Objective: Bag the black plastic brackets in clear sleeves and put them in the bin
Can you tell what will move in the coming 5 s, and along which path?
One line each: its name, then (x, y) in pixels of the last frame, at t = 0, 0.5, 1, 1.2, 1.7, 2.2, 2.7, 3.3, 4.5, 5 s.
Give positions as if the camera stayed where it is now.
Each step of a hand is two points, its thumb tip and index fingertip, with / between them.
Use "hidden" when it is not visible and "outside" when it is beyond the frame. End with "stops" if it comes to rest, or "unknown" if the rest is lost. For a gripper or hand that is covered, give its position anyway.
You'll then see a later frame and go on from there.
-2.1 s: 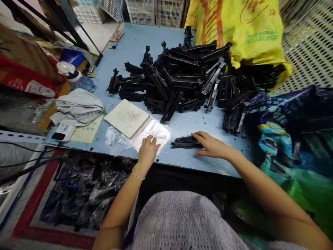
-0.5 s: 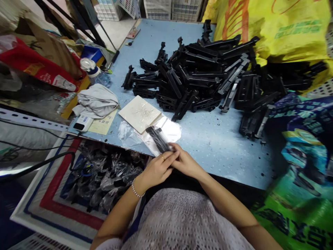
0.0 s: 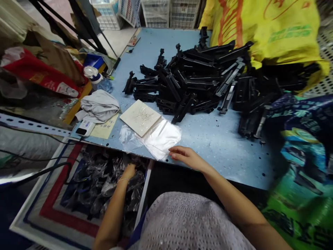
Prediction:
black plastic bracket pair: hidden (186, 116) (210, 137) (202, 134) (236, 137) (206, 144) (231, 152) stops
black plastic bracket pair: hidden hidden hidden hidden hidden (207, 105) (195, 129) (187, 133) hidden hidden
left hand: (140, 169)/(143, 167) (189, 132)/(176, 113) (206, 135)/(207, 138) (200, 130)/(202, 134) (222, 164)/(225, 147) (208, 145)/(202, 131) (203, 122)/(198, 113) (192, 127)/(193, 128) (188, 118)/(189, 116) (187, 125)/(185, 123)
right hand: (173, 155)/(170, 152) (184, 124)/(187, 121) (216, 121)/(211, 129) (206, 146)/(202, 148) (242, 135)/(237, 148) (216, 104)/(216, 101) (215, 120)/(210, 126) (196, 140)/(197, 148) (204, 109)/(197, 114) (201, 110)/(191, 120)

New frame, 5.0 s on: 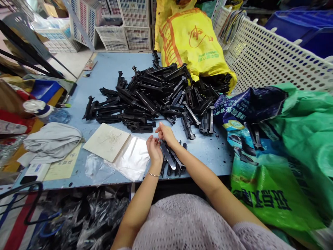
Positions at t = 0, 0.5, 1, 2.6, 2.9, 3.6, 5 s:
black plastic bracket pair: hidden (165, 152) (171, 149) hidden hidden (174, 158) (174, 158)
black plastic bracket pair: hidden hidden hidden (162, 144) (164, 150) (170, 164) (166, 157)
black plastic bracket pair: hidden hidden hidden hidden hidden (193, 114) (155, 152)
left hand: (153, 139)/(152, 137) (161, 149)/(158, 141) (174, 159)/(166, 138) (168, 150)/(161, 136) unknown
right hand: (160, 123)/(156, 133) (172, 124)/(169, 129) (177, 141)/(178, 146) (169, 135)/(170, 146) (163, 166)/(167, 172) (200, 123)/(199, 121) (162, 166)/(168, 175)

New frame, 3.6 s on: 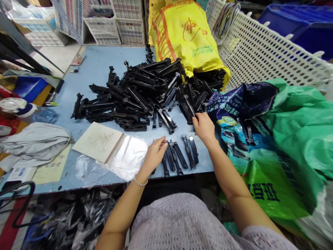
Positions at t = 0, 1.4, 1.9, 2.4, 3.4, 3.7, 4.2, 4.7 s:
black plastic bracket pair: (164, 162) (160, 156) (160, 156) (160, 156) (160, 156) (160, 156) (155, 159) (144, 151)
black plastic bracket pair: (188, 111) (148, 151) (152, 161) (158, 153) (129, 158) (92, 195) hidden hidden
clear plastic sleeve: hidden hidden (129, 156) (128, 157) (126, 158) (91, 193) hidden hidden
left hand: (167, 143)/(165, 135) (154, 153)/(151, 144) (151, 154)/(148, 148) unknown
right hand: (194, 120)/(194, 118) (155, 164)/(162, 174) (185, 153)/(185, 144) (169, 158)/(165, 151) (135, 168)/(137, 173) (137, 185)/(139, 185) (160, 163)/(164, 159) (147, 157)/(142, 157)

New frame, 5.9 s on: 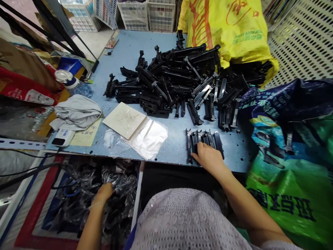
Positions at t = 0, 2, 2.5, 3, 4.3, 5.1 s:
black plastic bracket pair: (217, 144) (217, 144) (217, 144) (217, 144) (193, 146) (161, 137)
black plastic bracket pair: (208, 141) (205, 146) (182, 136) (164, 138) hidden hidden
left hand: (117, 187)/(116, 192) (126, 198)/(123, 198) (158, 135)/(156, 137) (145, 135)/(150, 125) (159, 139)/(159, 140) (156, 152)/(165, 140)
right hand: (194, 152)/(199, 149) (205, 154)/(212, 153) (183, 145)/(181, 143) (167, 146)/(166, 147) (206, 142)/(199, 140) (168, 141)/(164, 136)

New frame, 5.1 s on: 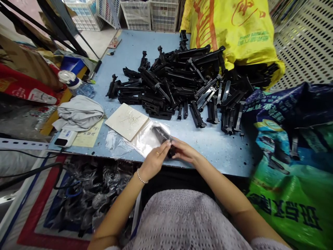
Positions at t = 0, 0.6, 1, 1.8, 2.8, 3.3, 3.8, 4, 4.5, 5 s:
black plastic bracket pair: (197, 115) (197, 115) (197, 115) (188, 141) (188, 145) (192, 145) (199, 145) stops
black plastic bracket pair: hidden hidden hidden (223, 110) (220, 118) (193, 139) (179, 135) (174, 134) (198, 139) (167, 139)
clear plastic sleeve: (158, 138) (119, 188) hidden hidden hidden hidden hidden hidden hidden hidden
left hand: (159, 154)/(167, 143) (123, 180)/(127, 176) (141, 176)/(139, 176) (194, 145)/(186, 129) (189, 143)/(182, 136) (193, 136)/(192, 127) unknown
right hand: (171, 144)/(167, 138) (162, 171)/(155, 168) (193, 132)/(194, 126) (197, 130)/(196, 133) (224, 123)/(215, 123) (200, 120)/(196, 127) (185, 140)/(187, 148) (181, 145)/(183, 150) (206, 123)/(207, 134) (192, 124)/(186, 126)

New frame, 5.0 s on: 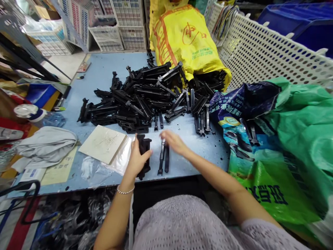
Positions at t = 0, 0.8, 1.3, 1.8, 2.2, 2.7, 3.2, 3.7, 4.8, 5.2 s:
black plastic bracket pair: (164, 156) (164, 156) (164, 156) (164, 156) (164, 156) (164, 156) (164, 156) (164, 156) (164, 156) (187, 154)
black plastic bracket pair: (143, 154) hidden hidden (171, 158) (171, 158) (171, 158) (171, 158) (171, 158) (171, 158) hidden
black plastic bracket pair: hidden (162, 142) (152, 145) (148, 151) (160, 158) (160, 158) (160, 158) (160, 158) (160, 158) hidden
black plastic bracket pair: hidden hidden hidden hidden (187, 135) (162, 153) (142, 159) hidden hidden hidden
black plastic bracket pair: hidden hidden hidden hidden hidden hidden hidden (201, 125) (149, 159) (156, 164)
left hand: (154, 152)/(142, 136) (163, 145)/(165, 139) (142, 151)/(155, 140) (155, 158)/(143, 145) (165, 151)/(163, 140) (163, 144)/(164, 144) (149, 153)/(141, 145) (163, 152)/(158, 139) (146, 153)/(149, 151) (157, 156)/(162, 160)
right hand: (163, 135)/(160, 138) (168, 124)/(168, 134) (158, 165)/(161, 167) (191, 127)/(196, 125) (187, 138)/(189, 138) (165, 138)/(168, 141) (182, 139)/(180, 139) (204, 134)/(202, 126) (161, 170)/(164, 168) (187, 154)/(181, 146)

